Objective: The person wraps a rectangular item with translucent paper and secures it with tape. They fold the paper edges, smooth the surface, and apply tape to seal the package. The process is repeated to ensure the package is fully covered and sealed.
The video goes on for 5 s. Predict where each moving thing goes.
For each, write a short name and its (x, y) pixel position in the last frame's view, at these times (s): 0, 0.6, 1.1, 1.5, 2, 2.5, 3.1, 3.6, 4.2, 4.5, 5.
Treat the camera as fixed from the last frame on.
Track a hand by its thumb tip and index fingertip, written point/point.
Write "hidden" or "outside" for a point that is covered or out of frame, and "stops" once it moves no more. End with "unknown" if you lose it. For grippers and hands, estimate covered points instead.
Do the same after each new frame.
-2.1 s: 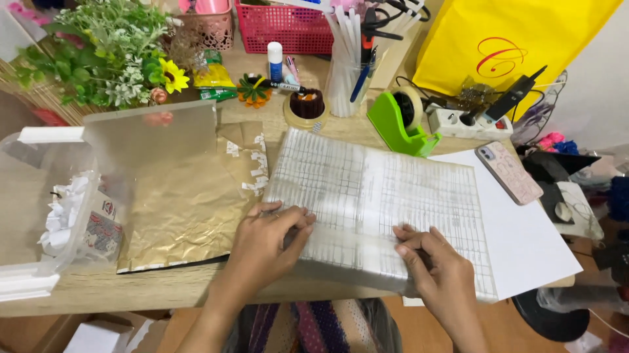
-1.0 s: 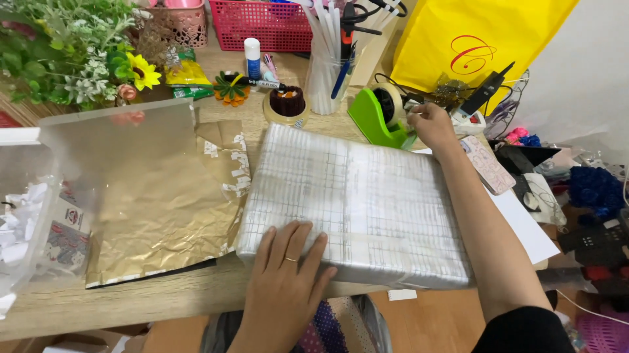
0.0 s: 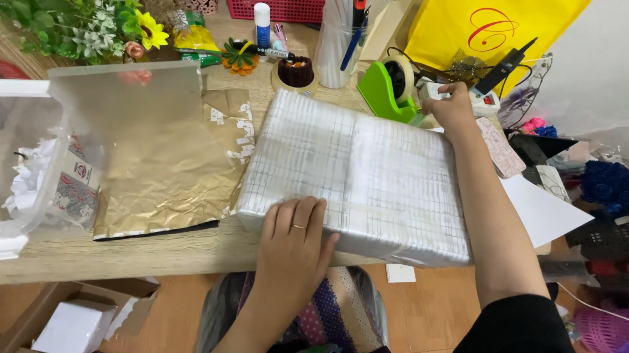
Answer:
rectangular box wrapped in white grid-printed paper: (354, 178) (351, 176) (350, 177) (344, 170) (347, 164) (348, 166) (352, 168) (355, 174) stops
left hand: (335, 233)/(322, 205) (334, 230)/(322, 204) (322, 227)/(318, 206) (312, 224)/(311, 204) (307, 222)/(311, 202) (309, 222)/(312, 201) (314, 227)/(315, 202) (171, 213)/(168, 194) (189, 189)/(177, 165) (179, 181)/(177, 170) (111, 168)/(135, 174)
right hand: (425, 105)/(441, 92) (442, 122)/(446, 96) (358, 153)/(347, 127) (323, 192)/(317, 174) (327, 190)/(322, 180) (327, 197)/(346, 181) (354, 205)/(370, 194) (409, 210)/(401, 198) (418, 207)/(411, 202) stops

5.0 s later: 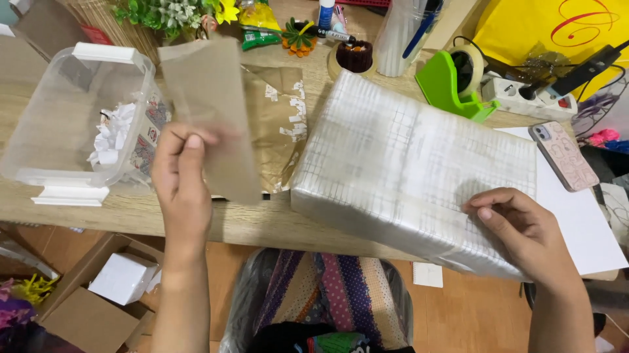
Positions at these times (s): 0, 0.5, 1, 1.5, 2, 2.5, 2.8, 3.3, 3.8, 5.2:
translucent paper sheet: (211, 118) (360, 280) (464, 284) (480, 241) (480, 238) (479, 238) (475, 238) (473, 238) (475, 243) (487, 225)
left hand: (197, 137)/(215, 145) (400, 350)/(385, 347) (423, 262)/(415, 261) (433, 200)/(429, 202) (428, 197)/(428, 193) (427, 196)/(429, 186) (424, 196)/(429, 186) (406, 193)/(421, 193) (461, 235)/(474, 222) (460, 231)/(456, 212)
right hand: (484, 211)/(475, 205) outside/(425, 324) (514, 299)/(510, 287) (532, 242)/(529, 223) (527, 237)/(536, 215) (530, 235)/(549, 210) (529, 234)/(541, 208) (526, 234)/(539, 207) (526, 236)/(542, 210) (494, 87)/(498, 98)

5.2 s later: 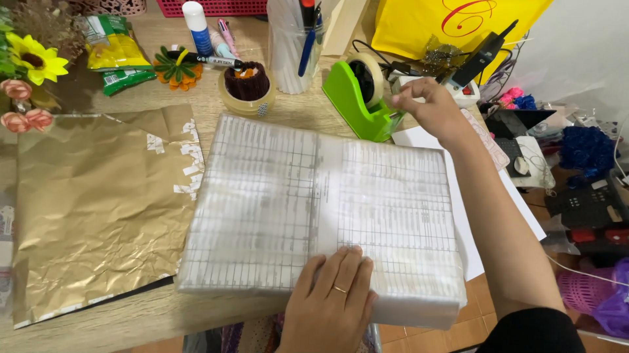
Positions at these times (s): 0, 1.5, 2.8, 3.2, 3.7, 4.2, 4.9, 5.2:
rectangular box wrapped in white grid-printed paper: (322, 214) (319, 210) (323, 211) (322, 215) (321, 210) (322, 213) (325, 240) (324, 219)
translucent paper sheet: (393, 289) (390, 288) (398, 283) (396, 284) (392, 341) (375, 350) (372, 331) (372, 331)
left hand: (374, 287)/(369, 262) (374, 286)/(372, 263) (377, 287)/(371, 265) (374, 287)/(371, 265) (369, 289)/(373, 265) (367, 297)/(375, 270) (298, 291)/(187, 298) (224, 306)/(192, 283)
right hand: (391, 97)/(398, 108) (399, 252)/(403, 263) (372, 240)/(403, 250) (384, 243)/(422, 250) (411, 250)/(433, 256) (423, 294)/(430, 264) (424, 308)/(476, 271) (399, 290)/(427, 264)

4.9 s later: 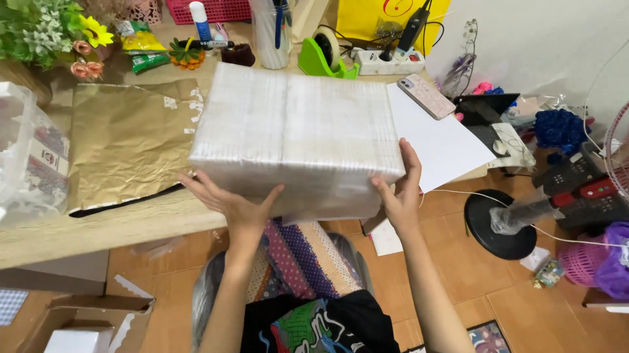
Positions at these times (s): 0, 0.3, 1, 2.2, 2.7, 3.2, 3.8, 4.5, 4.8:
rectangular box wrapped in white grid-printed paper: (295, 137) (298, 137) (292, 106) (200, 112) (186, 89) (185, 88) (191, 90) stops
translucent paper sheet: (329, 194) (329, 194) (353, 171) (269, 98) (263, 84) (257, 100) (260, 109) stops
left hand: (279, 185)/(195, 166) (223, 193)/(199, 177) (163, 189)/(132, 138) (233, 123)/(220, 82) (248, 121)/(248, 84) (231, 136)/(227, 99) (207, 151)/(226, 157) (215, 163)/(226, 168) (213, 160)/(225, 170)
right hand: (371, 178)/(405, 144) (365, 196)/(385, 173) (417, 109)/(422, 95) (307, 121)/(325, 105) (366, 68)/(360, 76) (332, 131)/(338, 133) (341, 130)/(345, 134) (326, 133)/(331, 139) (320, 131)/(326, 138)

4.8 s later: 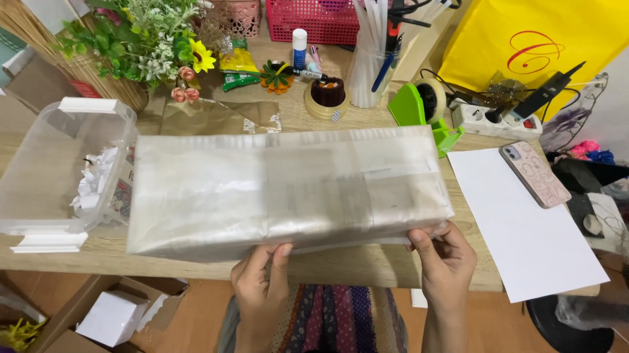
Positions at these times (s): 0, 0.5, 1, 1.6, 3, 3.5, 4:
rectangular box wrapped in white grid-printed paper: (287, 193) (287, 193) (287, 193) (289, 177) (282, 171) (281, 173) (277, 171)
translucent paper sheet: (356, 201) (356, 179) (345, 176) (350, 150) (340, 125) stops
left hand: (287, 247)/(295, 254) (280, 253)/(293, 246) (286, 246)/(277, 240) (285, 205)/(261, 183) (346, 200)/(363, 142) (341, 199)/(362, 143) (340, 197)/(362, 144)
right hand: (411, 229)/(415, 237) (433, 227)/(426, 239) (423, 228)/(452, 201) (409, 193)/(444, 150) (450, 167)/(467, 140) (446, 117)/(448, 129) (454, 141)/(457, 151)

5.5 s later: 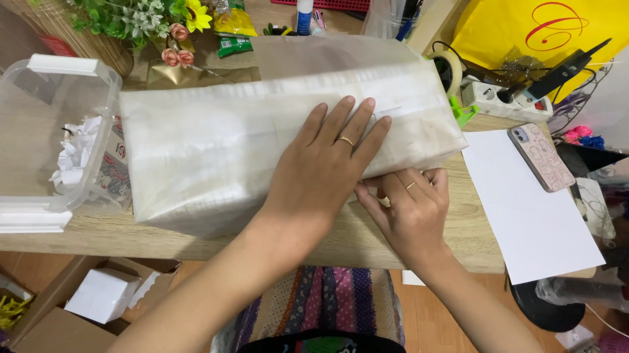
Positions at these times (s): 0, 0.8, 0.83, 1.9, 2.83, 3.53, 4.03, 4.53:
rectangular box wrapped in white grid-printed paper: (287, 145) (296, 145) (295, 146) (271, 176) (424, 290) (403, 213) (299, 202) (303, 189)
translucent paper sheet: (354, 96) (357, 87) (357, 83) (363, 149) (458, 286) (419, 206) (372, 189) (364, 188)
left hand: (354, 166)/(384, 119) (373, 155)/(370, 109) (366, 144)/(366, 106) (336, 134)/(323, 84) unknown
right hand: (359, 178)/(384, 193) (391, 136)/(392, 129) (382, 128)/(384, 123) (367, 130)/(376, 72) outside/(418, 311) (363, 285)/(366, 249) (353, 248)/(369, 248) (385, 254)/(396, 225)

